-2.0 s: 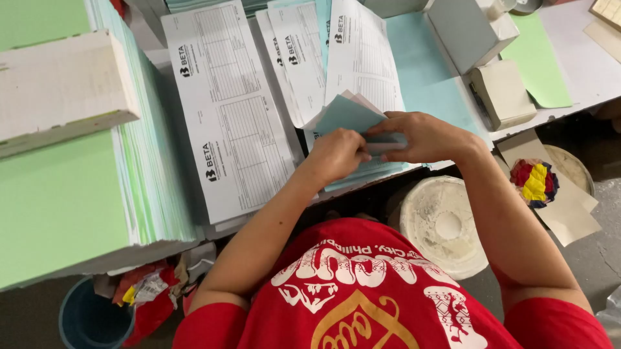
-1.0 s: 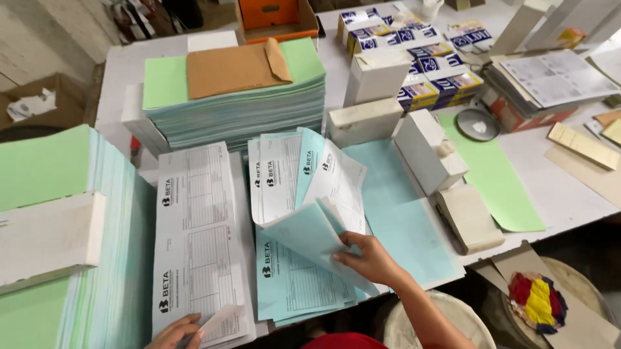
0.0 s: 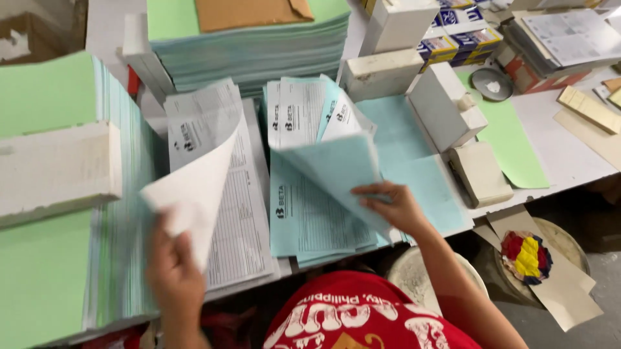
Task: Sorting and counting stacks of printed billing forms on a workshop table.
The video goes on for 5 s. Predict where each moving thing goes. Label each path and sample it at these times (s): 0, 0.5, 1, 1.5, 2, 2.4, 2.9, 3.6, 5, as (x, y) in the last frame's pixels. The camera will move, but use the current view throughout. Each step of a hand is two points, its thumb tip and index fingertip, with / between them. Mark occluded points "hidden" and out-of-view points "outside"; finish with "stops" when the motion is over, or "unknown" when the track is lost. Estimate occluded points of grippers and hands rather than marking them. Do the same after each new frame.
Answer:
bundle of white and blue billing forms: (325, 150) (368, 69) (317, 160) (322, 156) (320, 155) (317, 157) (317, 152) (292, 136) (308, 151)
white BETA billing form: (199, 174) (289, 169) (247, 154) (248, 153) hidden hidden hidden hidden hidden
white BETA billing form: (238, 218) (238, 218) (238, 218) (238, 218) (238, 218) (196, 206) (177, 217) (250, 197) (229, 170)
left hand: (187, 235)/(170, 210) (345, 272)/(344, 228) (331, 252)/(331, 245) (329, 253)/(330, 250) (252, 294)/(236, 263) (227, 285)/(225, 279) (185, 249)/(154, 235) (332, 255)/(335, 237) (329, 243)/(318, 240)
right hand: (363, 202)/(356, 192) (423, 100)/(407, 81) (349, 236)/(329, 233) (349, 261)/(332, 234) (346, 231)/(343, 225) (347, 233)/(339, 227) (352, 222)/(355, 219) (327, 220)/(294, 233) (341, 243)/(326, 225)

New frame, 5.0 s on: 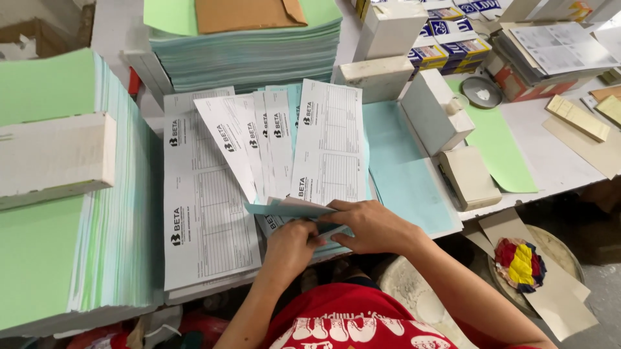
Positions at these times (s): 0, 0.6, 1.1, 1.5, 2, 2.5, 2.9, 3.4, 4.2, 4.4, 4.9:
bundle of white and blue billing forms: (306, 150) (316, 154) (310, 134) (213, 82) (308, 147) (303, 195) (283, 149) (298, 160) (296, 172) (300, 167) (279, 201)
white BETA billing form: (231, 145) (246, 149) (239, 127) hidden hidden hidden hidden hidden hidden hidden hidden
left hand: (324, 241)/(313, 238) (324, 247)/(317, 243) (312, 208)/(288, 183) (202, 182)/(152, 177) (188, 208)/(178, 197) (215, 236)/(178, 213) (202, 219)/(192, 213) (236, 220)/(209, 201) (207, 225)/(188, 205) (209, 225)/(192, 204) (156, 239)/(118, 214)
right hand: (336, 239)/(322, 221) (338, 247)/(325, 224) (340, 169)/(332, 165) (320, 78)/(262, 60) (412, 130)/(435, 79) (377, 198)/(396, 187) (373, 194)/(386, 192) (372, 206)/(396, 180) (379, 210)/(387, 201) (379, 203)/(387, 195) (386, 201)/(388, 186)

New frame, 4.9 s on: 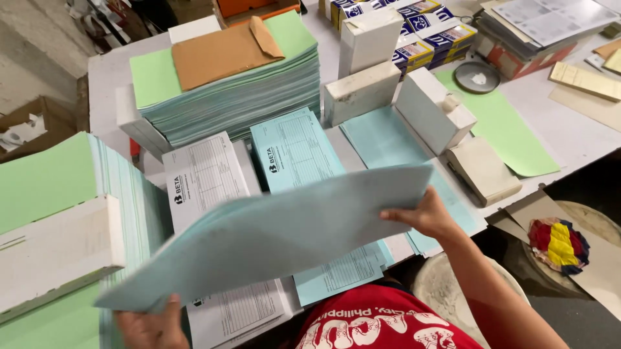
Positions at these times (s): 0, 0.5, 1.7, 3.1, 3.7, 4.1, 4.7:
bundle of white and blue billing forms: (277, 233) (283, 276) hidden hidden hidden hidden hidden
blank light blue sheet: (393, 145) (393, 145) (419, 168) (408, 169) stops
left hand: (167, 294)/(128, 277) (194, 290)/(186, 281) (323, 234)/(312, 202) (329, 259)/(325, 230) (294, 281)/(280, 246) (303, 280)/(294, 246) (337, 279)/(322, 239)
right hand: (383, 209)/(384, 193) (375, 224)/(373, 220) (454, 221)/(456, 213) (469, 209)/(500, 200) (312, 240)/(315, 201) (312, 240)/(316, 201) (318, 236)/(315, 199)

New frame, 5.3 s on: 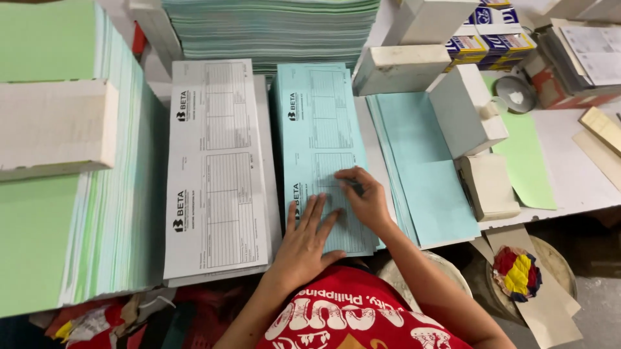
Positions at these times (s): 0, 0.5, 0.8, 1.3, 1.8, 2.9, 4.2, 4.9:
bundle of white and blue billing forms: hidden hidden hidden hidden hidden (233, 156) (311, 141) (312, 142)
left hand: (347, 255)/(337, 209) (345, 260)/(335, 204) (350, 259)/(332, 199) (353, 260)/(328, 197) (353, 244)/(327, 198) (230, 282)/(220, 248) (215, 259)/(217, 256) (224, 266)/(222, 262)
right hand: (342, 187)/(337, 178) outside/(345, 341) unknown

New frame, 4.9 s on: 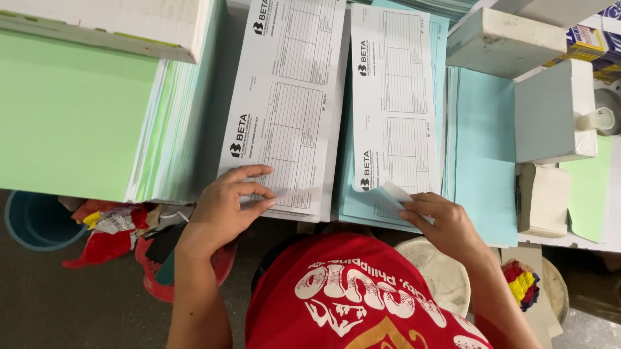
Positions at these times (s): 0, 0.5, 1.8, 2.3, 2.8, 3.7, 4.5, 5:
bundle of white and blue billing forms: (395, 105) (395, 102) (431, 114) (421, 116) (412, 131) (326, 85) (397, 129) (422, 106)
left hand: (271, 205)/(269, 200) (270, 201)/(266, 195) (272, 202)/(271, 196) (265, 212)/(256, 204) (259, 186)/(252, 182) (296, 198)/(295, 185) (264, 201)/(264, 196) (266, 186)/(252, 181)
right hand: (402, 215)/(403, 207) (438, 180)/(449, 161) (396, 227)/(394, 217) (394, 214)/(396, 210) (391, 214)/(395, 207) (343, 191)/(327, 181) (387, 235)/(389, 222) (434, 170)/(429, 135)

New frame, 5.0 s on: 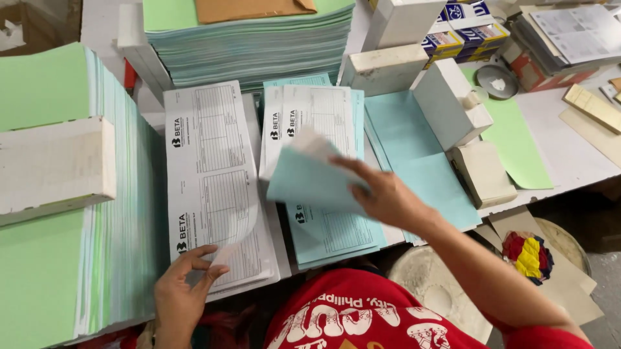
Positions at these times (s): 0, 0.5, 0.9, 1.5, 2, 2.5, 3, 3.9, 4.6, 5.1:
bundle of white and blue billing forms: (315, 150) (242, 153) (256, 158) (333, 155) (368, 105) (366, 95) (270, 58) (314, 166) (305, 158) (302, 156)
left hand: (225, 268)/(213, 269) (227, 269)/(223, 260) (250, 300)/(222, 258) (236, 282)/(239, 278) (234, 282)/(239, 277) (234, 281)/(238, 274) (236, 281)/(239, 277) (239, 282)/(238, 279) (240, 285)/(239, 286) (238, 290)/(231, 289)
right hand: (351, 193)/(333, 168) (254, 273)/(246, 251) (312, 210)/(269, 207) (374, 200)/(346, 173) (410, 110)/(400, 50) (413, 52)/(362, 20) (373, 66)/(362, 50) (350, 256)/(349, 251) (347, 243)/(346, 235) (357, 237)/(361, 227)

